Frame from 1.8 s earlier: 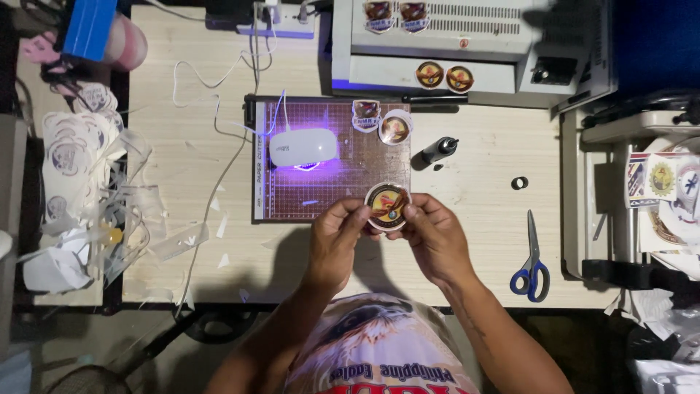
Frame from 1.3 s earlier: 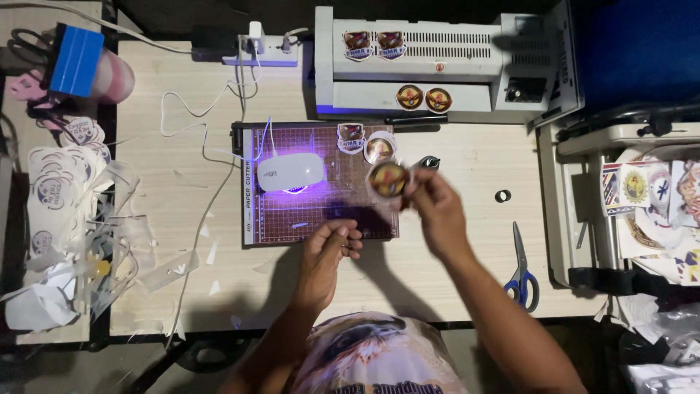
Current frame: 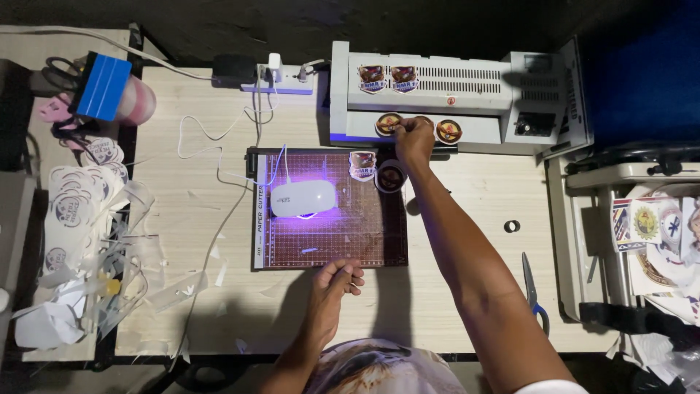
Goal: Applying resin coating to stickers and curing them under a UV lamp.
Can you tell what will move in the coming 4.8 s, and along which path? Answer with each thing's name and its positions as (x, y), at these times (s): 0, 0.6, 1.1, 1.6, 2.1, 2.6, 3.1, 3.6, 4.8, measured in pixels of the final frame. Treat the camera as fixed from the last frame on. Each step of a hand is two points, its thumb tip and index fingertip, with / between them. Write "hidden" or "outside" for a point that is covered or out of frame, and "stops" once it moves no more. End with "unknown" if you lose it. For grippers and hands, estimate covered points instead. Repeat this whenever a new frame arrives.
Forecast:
round gold and red eagle sticker: (389, 125) (398, 111) stops
left hand: (350, 268)/(359, 265) (354, 269)/(363, 266) (359, 272)/(366, 268) (342, 265)/(334, 253) (334, 244)/(318, 225) stops
right hand: (398, 125)/(402, 125) (367, 231)/(382, 240) (444, 253)/(440, 260) (439, 242)/(438, 241) (445, 245)/(445, 244) (443, 246)/(443, 244) (442, 247)/(441, 246) stops

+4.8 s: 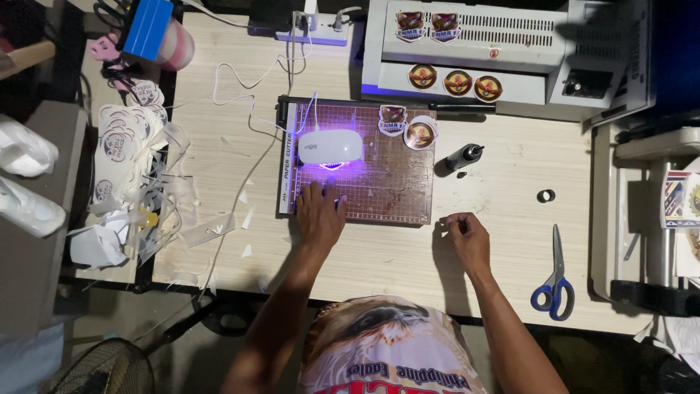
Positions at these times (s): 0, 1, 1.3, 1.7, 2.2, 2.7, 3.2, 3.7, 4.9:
black resin bottle: (464, 156) (464, 156) (464, 156) (464, 156) (464, 156) (464, 156) (464, 156) (464, 156) (479, 161)
tiny black nozzle cap: (460, 175) (460, 175) (460, 175) (460, 175) (460, 175) (460, 175) (460, 175) (497, 155) hidden
left hand: (345, 198)/(331, 178) (354, 193)/(329, 164) (353, 192)/(328, 164) (355, 198)/(332, 168) (360, 212)/(363, 209) (362, 216)/(372, 200) (362, 213)/(373, 202) (363, 215)/(373, 206) (376, 218)/(385, 210)
right hand: (449, 219)/(448, 220) (445, 225)/(442, 225) (444, 224)/(441, 225) (446, 226)/(443, 225) (462, 207)/(461, 205) (540, 192)/(565, 182) (478, 183)/(494, 168) (498, 157)/(504, 154) (474, 169)/(493, 147)

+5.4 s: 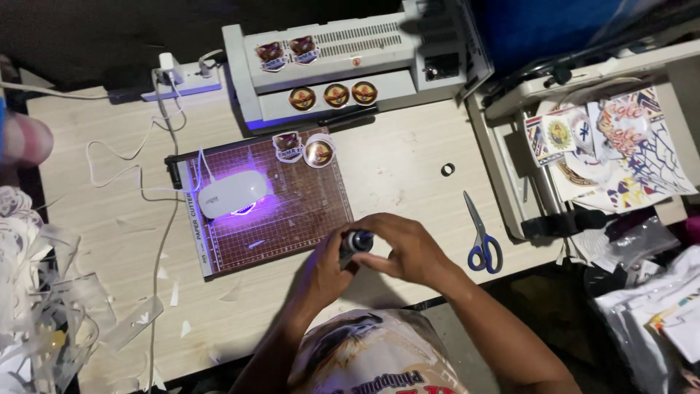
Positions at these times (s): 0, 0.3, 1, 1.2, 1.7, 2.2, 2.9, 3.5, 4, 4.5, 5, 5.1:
black resin bottle: (355, 244) (350, 252) (345, 252) (345, 251) (344, 248) (414, 162) (440, 142) (442, 140) (442, 140) (444, 137) (436, 137) (436, 137)
left hand: (360, 261)/(351, 222) (362, 263)/(351, 234) (353, 266)/(343, 232) (354, 266)/(345, 234) (346, 258)/(336, 231) (330, 258)/(315, 236) (322, 259)/(309, 238) stops
right hand: (357, 257)/(354, 221) (362, 266)/(354, 236) (356, 267)/(356, 236) (353, 262)/(347, 244) (346, 255)/(348, 239) (422, 158)/(425, 149) (453, 130)/(460, 123) (443, 176)/(450, 164) (483, 126)/(493, 122) (451, 131)/(459, 115) (485, 130)/(483, 133) (469, 148)/(458, 157)

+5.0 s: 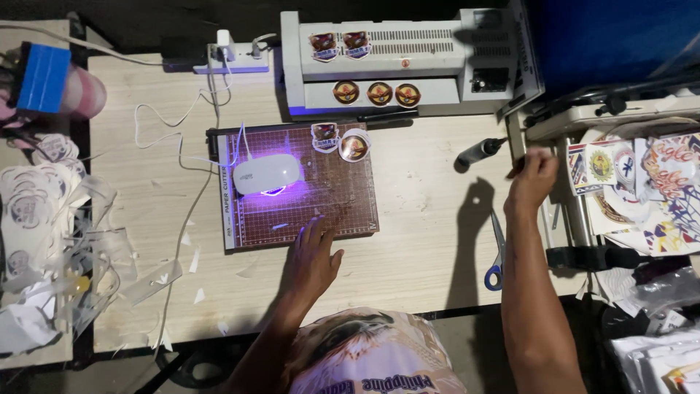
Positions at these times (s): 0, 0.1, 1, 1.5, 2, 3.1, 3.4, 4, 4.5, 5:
round black bottle cap: hidden hidden hidden (437, 189) (417, 180) (421, 174) stops
small white paper scrap: hidden hidden hidden hidden hidden hidden (422, 198) (422, 198) (422, 198) (636, 168)
left hand: (341, 252)/(332, 227) (341, 252)/(331, 228) (342, 251)/(333, 230) (341, 252)/(333, 230) (343, 252)/(332, 230) (341, 252)/(333, 223) (337, 248)/(329, 224) (337, 248)/(328, 222) (344, 237)/(332, 215) (349, 230)/(330, 211)
right hand: (528, 150)/(525, 152) (507, 165)/(494, 173) (434, 194)/(429, 198) (428, 186)/(433, 184) (415, 183)/(423, 169) (418, 236)/(431, 232) (415, 235)/(429, 231) (411, 232)/(424, 227) (429, 225)/(432, 221) (616, 165)/(621, 162)

